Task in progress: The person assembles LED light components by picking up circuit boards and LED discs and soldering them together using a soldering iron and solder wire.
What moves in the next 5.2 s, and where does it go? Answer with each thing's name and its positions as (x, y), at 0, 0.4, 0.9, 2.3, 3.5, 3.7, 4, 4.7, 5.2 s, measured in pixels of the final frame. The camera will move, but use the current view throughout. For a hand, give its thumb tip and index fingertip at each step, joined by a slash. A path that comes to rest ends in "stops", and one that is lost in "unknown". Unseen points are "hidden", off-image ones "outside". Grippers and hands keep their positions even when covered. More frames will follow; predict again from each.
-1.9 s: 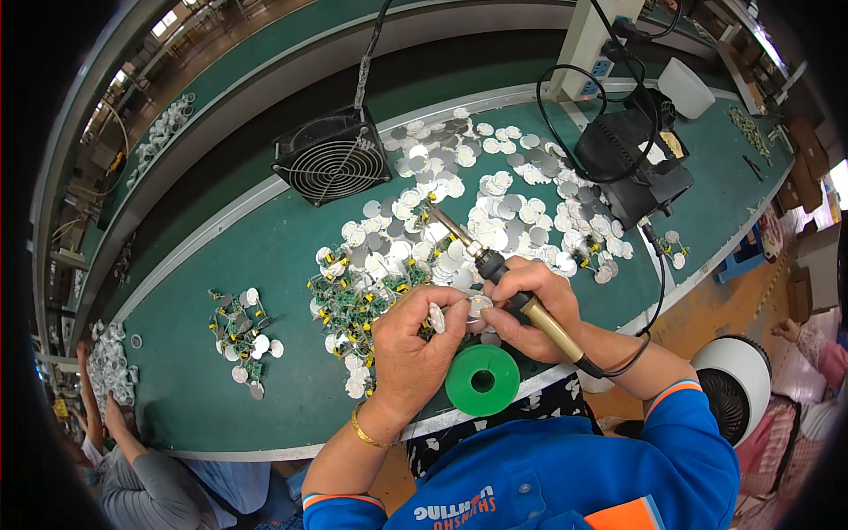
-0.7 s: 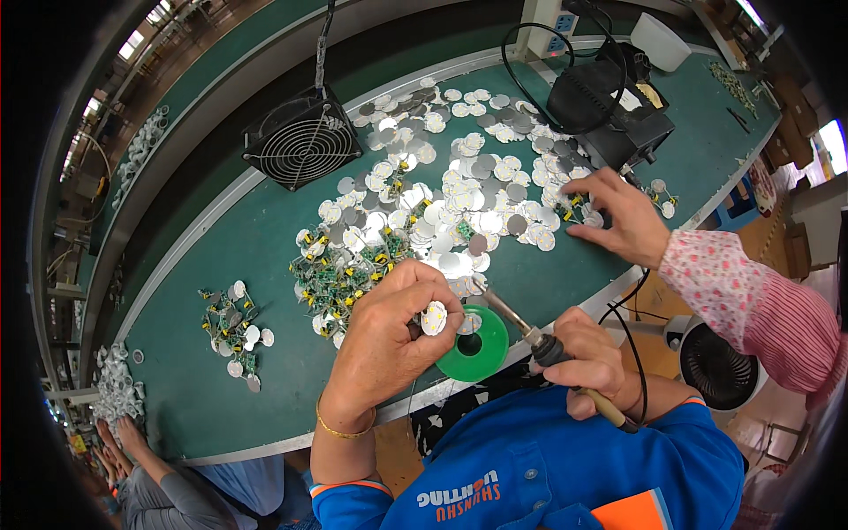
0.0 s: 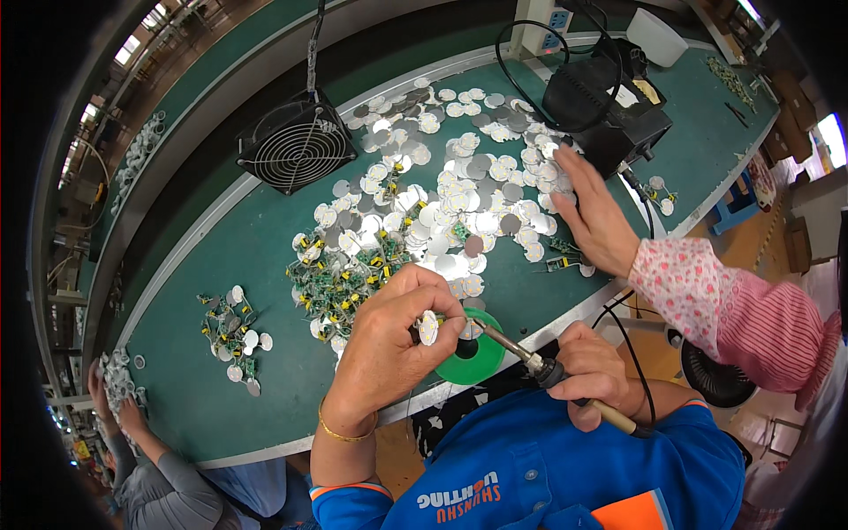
soldering iron with beige and black handle: (556, 378) (554, 379) (548, 377) (554, 384) (551, 380) (545, 380) (542, 381) (547, 349) (540, 338)
circuit board assembly with white LED discs: (447, 325) (444, 329) (443, 327) (440, 333) (438, 328) (435, 328) (435, 329) (426, 314) (419, 306)
left hand: (454, 325)/(453, 315) (455, 331)/(453, 321) (455, 329)/(452, 320) (452, 331)/(453, 322) (454, 328)/(451, 319) (452, 328)/(450, 318) (452, 328)/(449, 320) (439, 310)/(437, 311) (436, 303)/(432, 301)
right hand: (564, 203)/(565, 162) (561, 390)/(556, 350) (566, 423)/(550, 386) (588, 431)/(557, 391) (567, 414)/(547, 377) (565, 419)/(545, 386) (558, 415)/(543, 387) (570, 395)/(548, 357) (542, 384)/(530, 347)

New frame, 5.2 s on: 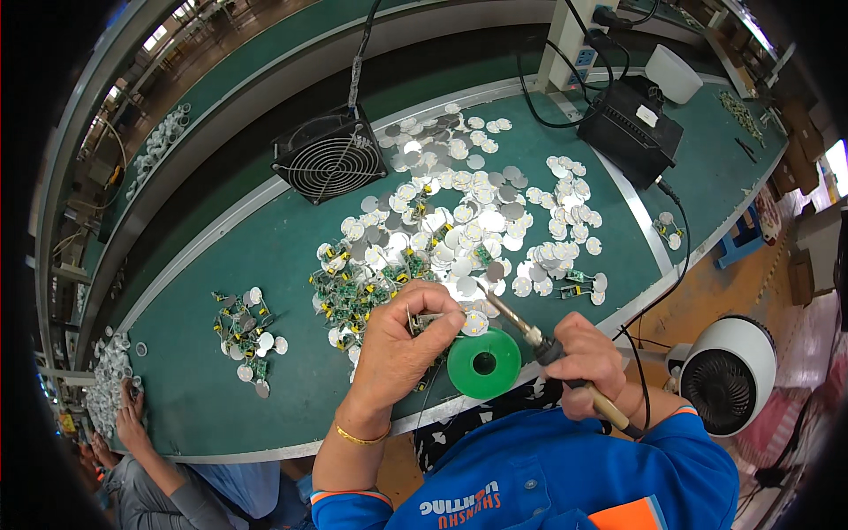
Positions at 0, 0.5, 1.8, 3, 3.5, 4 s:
soldering iron with beige and black handle: (556, 358) (511, 302) (494, 290) (504, 282) stops
right hand: (556, 400)/(547, 365) (483, 315)/(493, 293) (480, 308)/(474, 292) (481, 294)/(483, 275) stops

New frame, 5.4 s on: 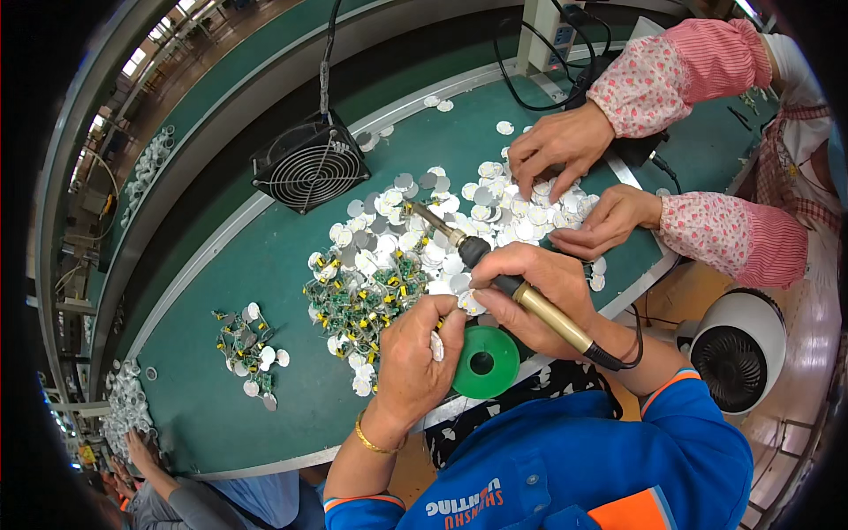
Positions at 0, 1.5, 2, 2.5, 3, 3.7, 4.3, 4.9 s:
soldering iron with beige and black handle: (504, 280) (564, 395) (558, 396) (567, 399) (565, 395) (526, 293) (542, 273) (512, 288)
circuit board assembly with white LED discs: (449, 322) hidden (460, 343) (457, 341) (455, 338) (456, 321) (448, 304) (436, 312)
right hand: (482, 296)/(481, 274) (574, 438)/(563, 406) (564, 436)/(558, 405) (571, 439)/(564, 405) (585, 434)/(567, 402) (495, 304)/(506, 289) (508, 282)/(524, 266) (489, 298)/(499, 293)

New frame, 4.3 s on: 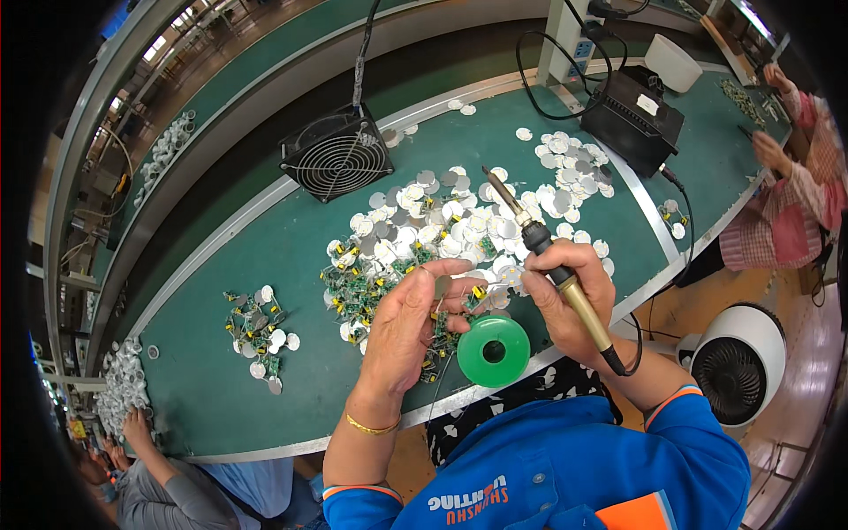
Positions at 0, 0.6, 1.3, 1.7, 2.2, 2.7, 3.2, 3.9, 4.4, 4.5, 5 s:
soldering iron with beige and black handle: (556, 269) (529, 279) (584, 276) (623, 300) (607, 266) (608, 265) (606, 257) (591, 255) (531, 262) (529, 262) (514, 257)
circuit board assembly with white LED discs: (466, 293) (454, 300) (496, 287) (502, 285) (508, 284) (514, 287) (319, 290) hidden hidden hidden hidden
pair of green circuit boards with LED discs: (588, 271) (588, 271) (588, 271) (588, 271) (583, 272) (581, 274) (572, 272) (549, 274) (497, 280) (494, 281) (486, 279)
left hand: (422, 268)/(466, 265) (420, 274)/(449, 259) (476, 298)/(473, 268) (501, 288)/(502, 270) (503, 289)/(504, 273) (502, 291)/(501, 277) (315, 293)/(323, 260) (241, 327)/(239, 309) (458, 283)/(462, 250) (474, 284)/(482, 257) (471, 285)/(469, 277)
right hand: (524, 276)/(540, 260) (505, 289)/(516, 282) (547, 302)/(564, 294) (589, 326)/(590, 313) (590, 285)/(597, 272) (586, 285)/(598, 274) (569, 287)/(590, 270) (559, 278)/(573, 267) (515, 292)/(520, 281) (514, 295)/(519, 282) (503, 288)/(503, 274)

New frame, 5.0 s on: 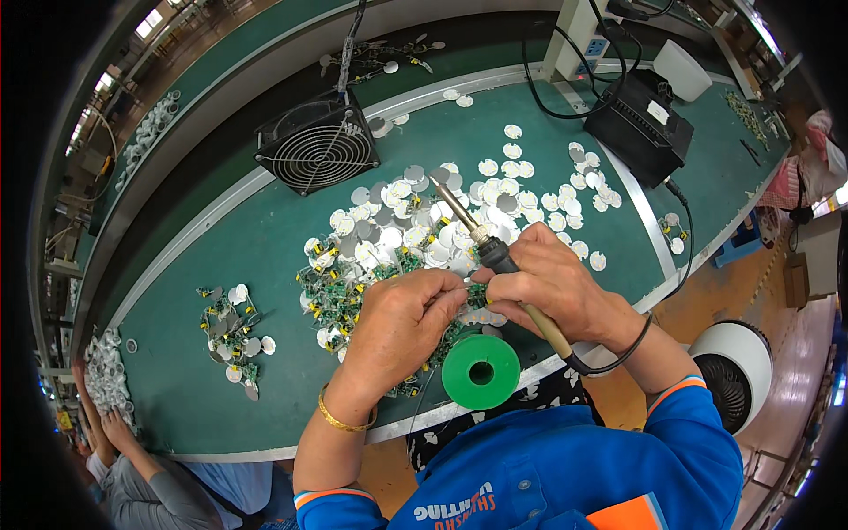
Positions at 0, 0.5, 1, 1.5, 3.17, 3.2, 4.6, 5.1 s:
soldering iron with beige and black handle: (506, 270) (509, 260) (514, 259) (512, 258) (507, 245) (506, 244) (485, 246) (480, 250)
pair of green circuit boards with LED discs: (476, 295) (474, 293) (476, 291) (470, 292) (464, 279) stops
right hand: (492, 302)/(494, 291) (493, 297)/(493, 279) (491, 292)/(497, 274) (490, 295)/(493, 279) (481, 284)/(486, 265) (481, 285)/(485, 265) (494, 287)/(479, 273) (481, 289)/(473, 275)

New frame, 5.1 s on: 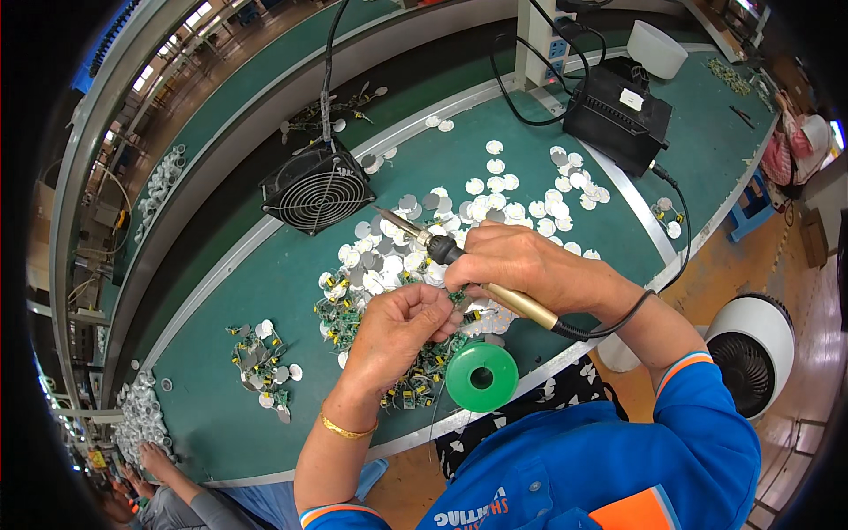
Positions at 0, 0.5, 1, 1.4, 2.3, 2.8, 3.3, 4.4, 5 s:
soldering iron with beige and black handle: (468, 265) (476, 249) (530, 222) (506, 243) (479, 249) stops
pair of green circuit boards with LED discs: (458, 298) (459, 281) (441, 269) (426, 271) (428, 278) stops
left hand: (449, 299)/(455, 305) (451, 292)/(457, 300) (431, 285)/(441, 288) (422, 291)/(424, 290) (425, 293)/(417, 294) stops
right hand: (475, 300)/(463, 288) (475, 283)/(465, 265) (477, 257)/(500, 219) (452, 273)/(475, 227) (442, 290)/(462, 245) (443, 292)/(460, 249) (443, 295)/(456, 255) stops

